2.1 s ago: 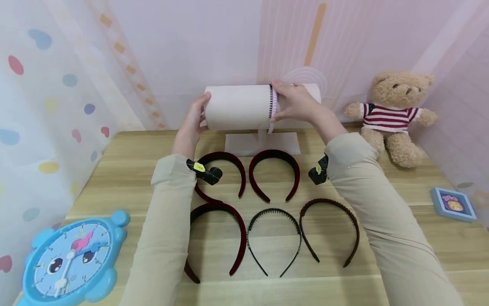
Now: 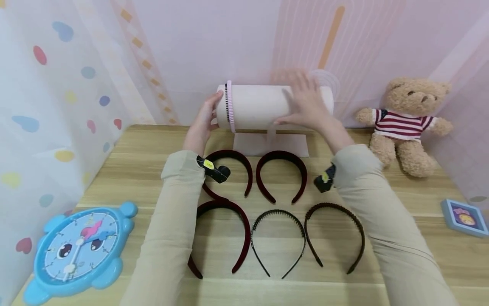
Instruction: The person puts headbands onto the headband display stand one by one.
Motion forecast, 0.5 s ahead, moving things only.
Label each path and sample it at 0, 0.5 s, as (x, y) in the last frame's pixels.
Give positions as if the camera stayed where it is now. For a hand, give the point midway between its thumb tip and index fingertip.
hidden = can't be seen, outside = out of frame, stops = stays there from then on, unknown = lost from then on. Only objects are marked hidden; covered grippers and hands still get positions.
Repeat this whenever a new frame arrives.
right hand: (268, 98) (305, 138)

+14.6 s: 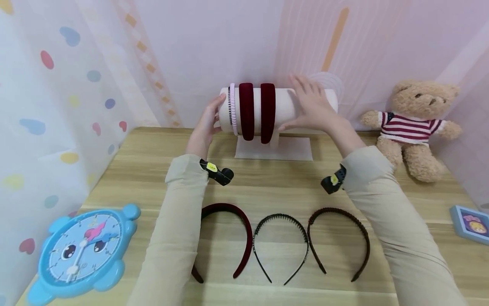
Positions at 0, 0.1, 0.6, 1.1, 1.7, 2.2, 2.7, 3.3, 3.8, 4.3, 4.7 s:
dark brown toothed headband: (336, 210) (336, 210) (336, 210) (338, 208) (353, 164) (355, 129) (342, 98) (325, 102) (310, 100) (295, 103) (293, 104)
right hand: (273, 102) (285, 100) (314, 152) (329, 211) (345, 170) (344, 132) (330, 98) (312, 92) (295, 103) (281, 105) (279, 106)

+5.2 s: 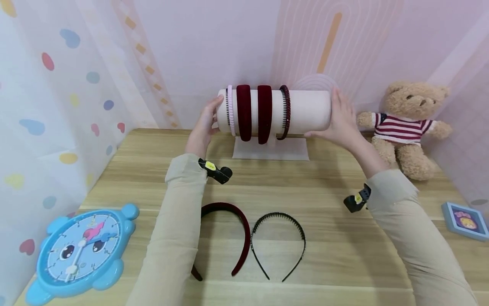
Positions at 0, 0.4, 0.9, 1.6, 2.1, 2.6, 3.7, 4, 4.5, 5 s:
thin black and silver toothed headband: (278, 214) (278, 214) (279, 213) (309, 172) (327, 150) (343, 122) (328, 104) (325, 105) (310, 104) (300, 105)
right hand: (306, 113) (293, 175) (269, 212) (302, 179) (316, 155) (328, 124) (314, 92) (309, 103) (295, 106) (284, 104)

